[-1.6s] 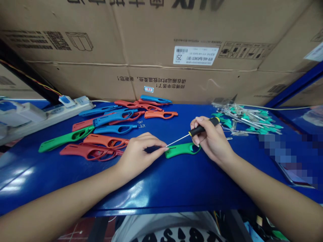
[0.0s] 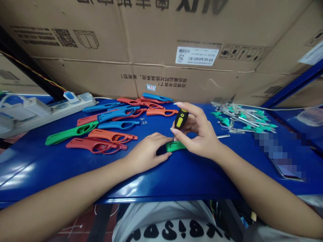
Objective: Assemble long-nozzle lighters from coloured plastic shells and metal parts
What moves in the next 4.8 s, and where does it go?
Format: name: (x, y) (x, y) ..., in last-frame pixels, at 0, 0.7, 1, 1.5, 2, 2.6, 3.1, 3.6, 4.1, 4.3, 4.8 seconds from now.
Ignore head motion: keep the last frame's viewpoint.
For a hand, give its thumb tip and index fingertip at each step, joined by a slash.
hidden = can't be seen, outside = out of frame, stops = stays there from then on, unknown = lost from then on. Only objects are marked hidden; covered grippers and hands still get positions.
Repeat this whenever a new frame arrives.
black and yellow screwdriver: (180, 122) (174, 126) (177, 126) (178, 125) (186, 125) (180, 125) (179, 122) (184, 126) stops
left hand: (170, 154)/(176, 142) (171, 153)/(174, 148) stops
right hand: (173, 135)/(175, 106) (172, 138)/(166, 111) (172, 136)/(170, 111) (180, 123)/(169, 105) (179, 124)/(176, 111) (176, 125)/(170, 112) (183, 122)/(171, 102) (178, 129)/(171, 116) (186, 120)/(170, 109) (177, 128)/(174, 114) (186, 120)/(171, 110)

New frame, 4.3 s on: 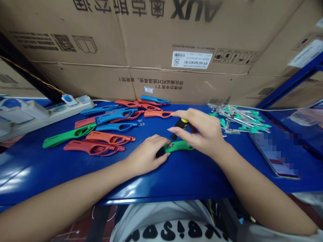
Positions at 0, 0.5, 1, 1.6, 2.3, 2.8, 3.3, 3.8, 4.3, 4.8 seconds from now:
black and yellow screwdriver: (179, 127) (177, 127) (181, 133) (175, 127) (173, 127) (171, 128) (172, 127) (175, 131) (170, 135) (177, 127)
green long-nozzle lighter: (182, 146) (181, 145) (180, 146) (181, 146) (181, 145) (180, 146) (181, 146) (178, 148) (175, 150) (180, 148)
right hand: (173, 129)/(169, 116) (180, 122)/(167, 112) (175, 132)/(170, 123) (170, 129)/(164, 117) (174, 125)/(165, 116) (170, 130)/(162, 118) (177, 126)/(164, 113) (168, 135)/(164, 124) (169, 139)/(155, 127) (169, 133)/(167, 124)

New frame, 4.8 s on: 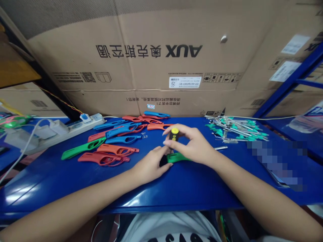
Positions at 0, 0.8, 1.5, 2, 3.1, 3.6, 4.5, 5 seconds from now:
black and yellow screwdriver: (173, 137) (188, 150) (188, 150) (186, 150) (185, 150) (184, 150) (177, 120) (184, 127)
green long-nozzle lighter: (179, 157) (180, 155) (179, 155) (179, 155) (177, 154) (176, 154) (170, 123) (175, 119)
bunch of red and blue shells: (152, 118) (152, 118) (164, 117) (159, 116) (132, 100) (128, 118) (129, 119) (127, 117)
orange lighter shell half: (159, 127) (159, 127) (166, 124) (167, 122) (139, 104) (136, 118) (128, 115) (126, 109)
left hand: (171, 164)/(173, 157) (156, 135)/(170, 121) (156, 122)/(164, 116) (158, 115)/(162, 115) (127, 99)/(131, 93) (128, 118)/(131, 114) (122, 116)/(122, 114) (120, 110)/(119, 108)
right hand: (166, 142)/(165, 135) (184, 164)/(186, 154) (183, 164)/(186, 154) (182, 164)/(185, 154) (179, 161)/(183, 153) (178, 161)/(182, 153) (177, 125)/(175, 121) (184, 130)/(183, 128)

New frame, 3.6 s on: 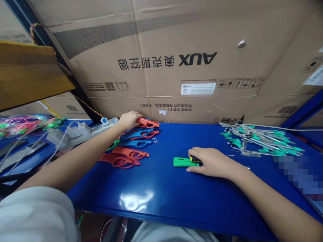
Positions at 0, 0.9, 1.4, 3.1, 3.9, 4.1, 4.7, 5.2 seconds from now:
black and yellow screwdriver: (195, 159) (188, 127) (195, 134) (223, 134) (222, 136) (220, 136) (225, 137) (224, 139)
green long-nozzle lighter: (187, 163) (181, 129) (186, 125) (186, 125) (186, 125) (187, 125) (183, 125) (180, 125)
orange lighter shell half: (148, 123) (141, 120) (139, 114) (181, 160) stops
left hand: (141, 122)/(143, 119) (136, 121)/(136, 118) (134, 115)/(133, 113) (173, 163)/(177, 158) (177, 140)/(180, 135) (180, 129)/(181, 124) (177, 128)/(176, 122) (175, 167)/(179, 160)
right hand: (189, 170)/(193, 162) (188, 132)/(187, 128) (196, 138)/(194, 136) (220, 137)/(219, 135) (220, 140)/(221, 140) (218, 141)/(218, 138) (222, 141)/(222, 131) (199, 163)/(196, 160)

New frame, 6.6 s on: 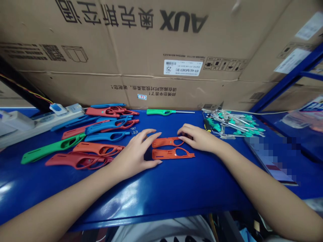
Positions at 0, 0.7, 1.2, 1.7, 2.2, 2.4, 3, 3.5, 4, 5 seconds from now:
orange lighter shell half: (172, 155) (172, 155) (169, 155) (166, 157) stops
metal nozzle with wires: hidden hidden (234, 117) (188, 117) (170, 144) (170, 145) (167, 148) (168, 150) (167, 150) (164, 150)
left hand: (159, 160)/(163, 134) (161, 159)/(169, 152) (159, 159)/(164, 155) (157, 154)/(162, 141) (159, 148)/(161, 151) (159, 148)/(160, 151) (159, 151)/(162, 147) (158, 152)/(162, 150) (158, 153)/(162, 151) (166, 158)/(167, 151)
right hand: (180, 137)/(178, 137) (237, 121)/(238, 121) (233, 116)/(234, 116) (195, 123)/(194, 123) (176, 147)/(172, 145) (176, 149)/(172, 146) (174, 151)/(167, 147) (172, 155)/(165, 149) (172, 153)/(168, 150) (181, 150)/(164, 149)

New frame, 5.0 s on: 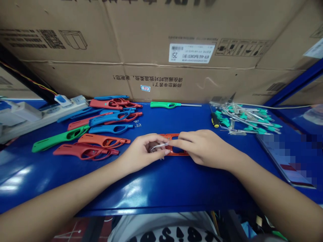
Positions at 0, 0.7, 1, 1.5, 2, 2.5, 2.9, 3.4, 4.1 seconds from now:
metal nozzle with wires: (167, 145) (190, 149) (190, 152) (189, 151) (188, 151) (178, 152) stops
left hand: (170, 152)/(171, 146) (168, 150)/(172, 146) (167, 150)/(175, 147) (166, 150)/(171, 148) (165, 150)/(171, 150) (165, 151)/(168, 151) (166, 151)/(171, 149) (166, 158)/(169, 147) (164, 155)/(165, 148)
right hand: (186, 145)/(167, 143) (195, 151)/(189, 152) (196, 152)/(194, 153) (195, 150)/(198, 154) (192, 149)/(198, 155) (182, 153)/(181, 152) stops

